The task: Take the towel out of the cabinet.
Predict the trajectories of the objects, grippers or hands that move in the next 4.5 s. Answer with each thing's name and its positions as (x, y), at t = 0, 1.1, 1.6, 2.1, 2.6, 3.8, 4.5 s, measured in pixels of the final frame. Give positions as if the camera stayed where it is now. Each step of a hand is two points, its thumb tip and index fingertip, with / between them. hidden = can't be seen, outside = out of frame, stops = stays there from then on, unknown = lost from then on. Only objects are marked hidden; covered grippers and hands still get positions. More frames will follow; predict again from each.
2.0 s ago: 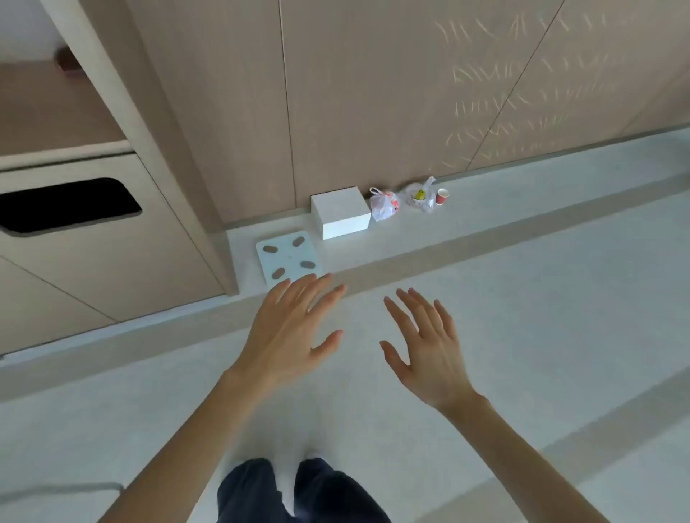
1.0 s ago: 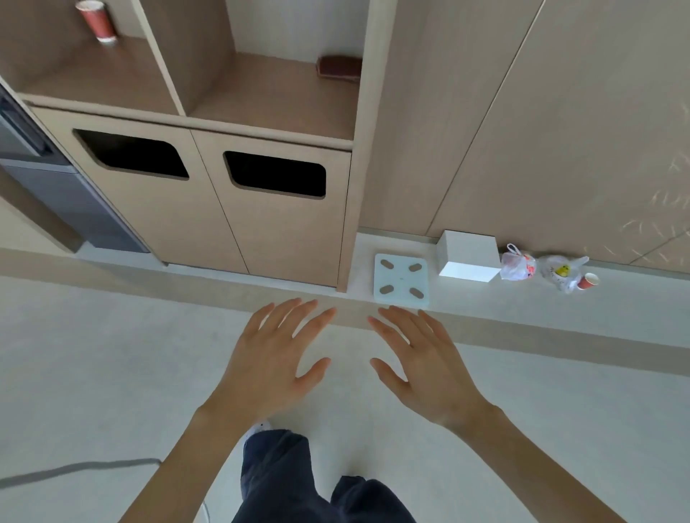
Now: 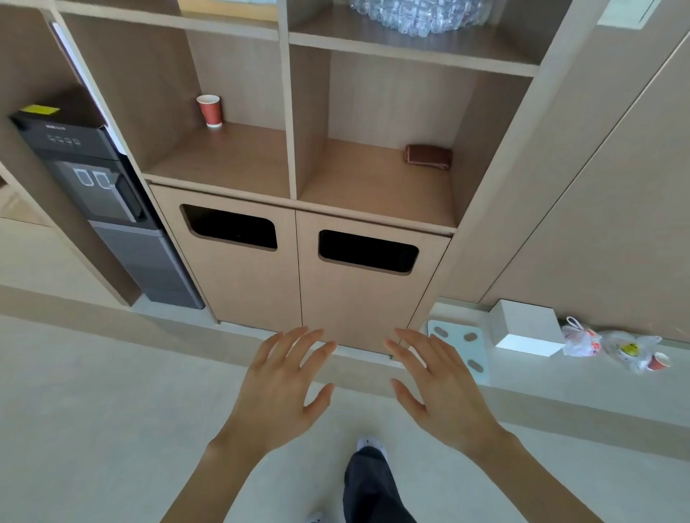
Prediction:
folded brown towel: (428, 156) (428, 156) (428, 156) (428, 156) (428, 156) (413, 176) (382, 192)
left hand: (330, 384)/(329, 350) (404, 223)/(398, 213) (403, 198)/(407, 183) (405, 208)/(409, 199) (410, 177)/(412, 162) (387, 191)/(401, 183) (370, 200)/(378, 190)
right hand: (394, 377)/(390, 344) (429, 234)/(427, 217) (428, 204)/(428, 190) (427, 211)/(431, 198) (427, 197)/(433, 183) (420, 192)/(422, 179) (382, 203)/(389, 189)

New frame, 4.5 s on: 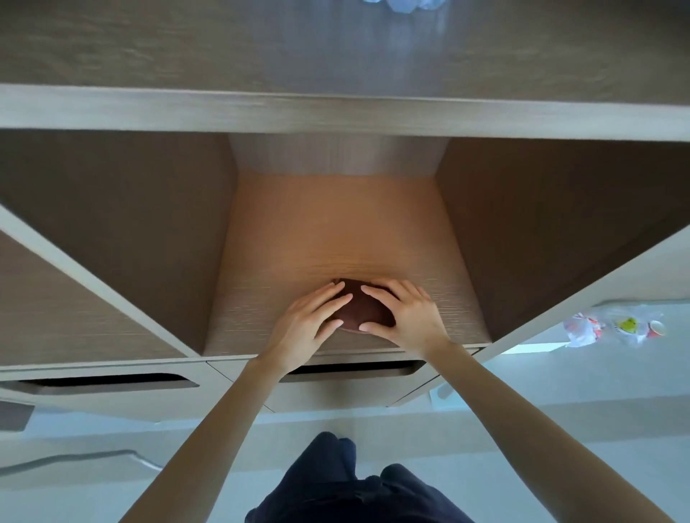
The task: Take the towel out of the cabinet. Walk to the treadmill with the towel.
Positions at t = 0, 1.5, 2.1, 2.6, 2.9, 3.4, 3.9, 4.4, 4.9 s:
folded brown towel: (358, 307) outside hidden hidden hidden hidden hidden hidden hidden
left hand: (339, 319)/(348, 294) outside outside outside outside unknown
right hand: (362, 326)/(367, 290) outside unknown

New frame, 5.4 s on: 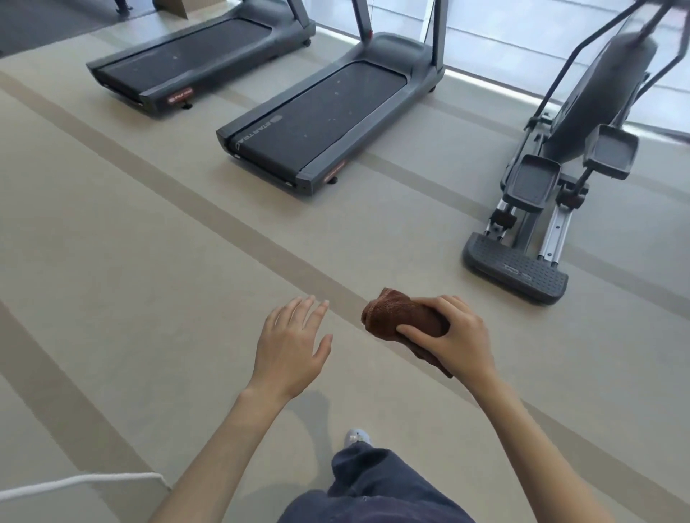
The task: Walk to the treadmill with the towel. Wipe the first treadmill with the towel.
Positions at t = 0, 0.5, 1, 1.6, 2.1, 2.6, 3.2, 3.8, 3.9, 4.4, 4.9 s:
folded brown towel: (406, 321) (401, 210) (379, 107) (383, 58) (361, 39) (325, 11) (318, 31) (314, 110) (315, 121) (310, 138) (306, 141)
left hand: (325, 335)/(320, 304) (343, 227)/(338, 208) (335, 120)/(331, 111) (353, 72)/(346, 66) (334, 56)/(326, 55) (300, 36)/(293, 31) (303, 52)/(293, 53) (304, 131)/(296, 131) (304, 140)/(296, 139) (301, 152)/(292, 150) (301, 151)/(293, 150)
right hand: (399, 328)/(409, 307) (396, 213)/(404, 202) (376, 110)/(383, 101) (380, 60)/(383, 54) (360, 41)/(360, 36) (324, 12)/(324, 8) (318, 31)/(315, 31) (314, 110)/(312, 108) (315, 121)/(313, 119) (310, 141)/(306, 137) (307, 143)/(303, 140)

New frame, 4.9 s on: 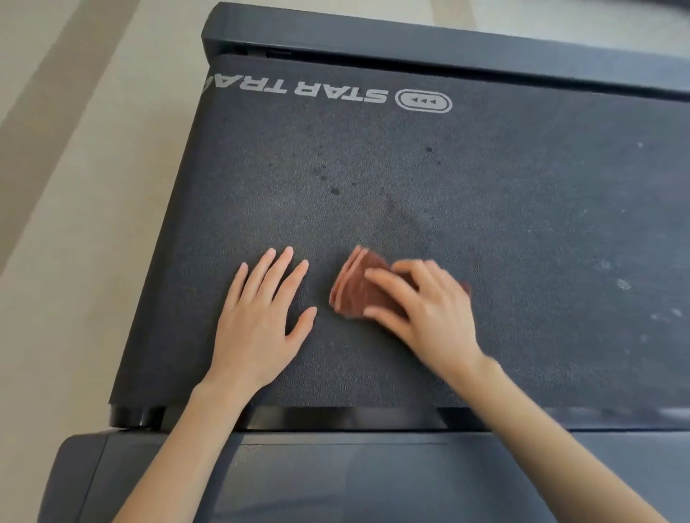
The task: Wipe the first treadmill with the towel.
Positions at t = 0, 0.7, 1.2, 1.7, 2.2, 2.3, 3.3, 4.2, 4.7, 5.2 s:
folded brown towel: (379, 287) (338, 228) (294, 229) (224, 356) (196, 200) (180, 231) (403, 231) (454, 345) (428, 281) (408, 225)
left hand: (310, 306)/(301, 264) (246, 316)/(243, 277) (214, 327)/(209, 285) (155, 396)/(136, 345) (155, 397)/(132, 342) (158, 400)/(125, 345) (294, 299)/(278, 247) (369, 323)/(362, 276) stops
right hand: (369, 301)/(376, 270) (323, 241)/(337, 211) (279, 237)/(286, 209) (205, 383)/(206, 342) (175, 204)/(191, 175) (160, 240)/(175, 209) (390, 237)/(410, 217) (441, 349)/(457, 320) (412, 291)/(432, 267) (393, 234)/(416, 217)

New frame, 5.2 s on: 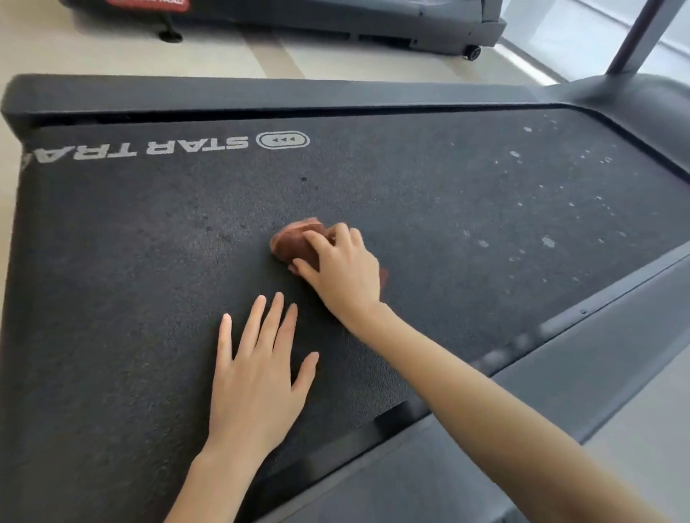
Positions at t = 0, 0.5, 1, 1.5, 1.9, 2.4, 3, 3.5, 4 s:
folded brown towel: (309, 248) (458, 240) (520, 255) (520, 269) (544, 234) (543, 207) (536, 208) (459, 230) (500, 226)
left hand: (308, 354)/(285, 314) (329, 340)/(296, 305) (393, 316)/(368, 277) (472, 299)/(457, 261) (468, 288)/(439, 254) (471, 284)/(436, 257) (467, 287)/(439, 256) stops
right hand: (298, 261)/(314, 239) (446, 244)/(465, 235) (513, 255)/(527, 243) (512, 274)/(520, 255) (535, 235)/(545, 225) (541, 206)/(550, 199) (532, 207)/(538, 195) (460, 240)/(458, 220) (493, 235)/(501, 222)

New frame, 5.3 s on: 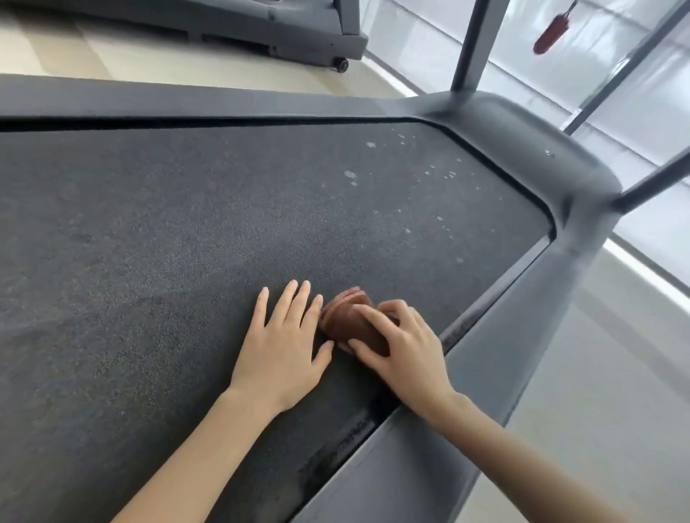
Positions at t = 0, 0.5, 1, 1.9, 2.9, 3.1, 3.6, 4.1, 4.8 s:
folded brown towel: (360, 325) (448, 267) (498, 290) (416, 361) (460, 232) (432, 260) (445, 220) (442, 219) (436, 213)
left hand: (332, 335)/(321, 284) (335, 339)/(317, 295) (333, 341)/(314, 298) (329, 339)/(315, 292) (408, 286)/(391, 257) (407, 289)/(390, 261) (411, 288)/(396, 259) (392, 273)/(366, 251) (390, 273)/(354, 250)
right hand: (353, 337)/(361, 308) (439, 272)/(444, 252) (486, 288)/(488, 272) (404, 371)/(413, 340) (456, 231)/(463, 224) (432, 271)/(433, 253) (441, 218)/(447, 211) (439, 218)/(443, 205) (430, 210)/(437, 200)

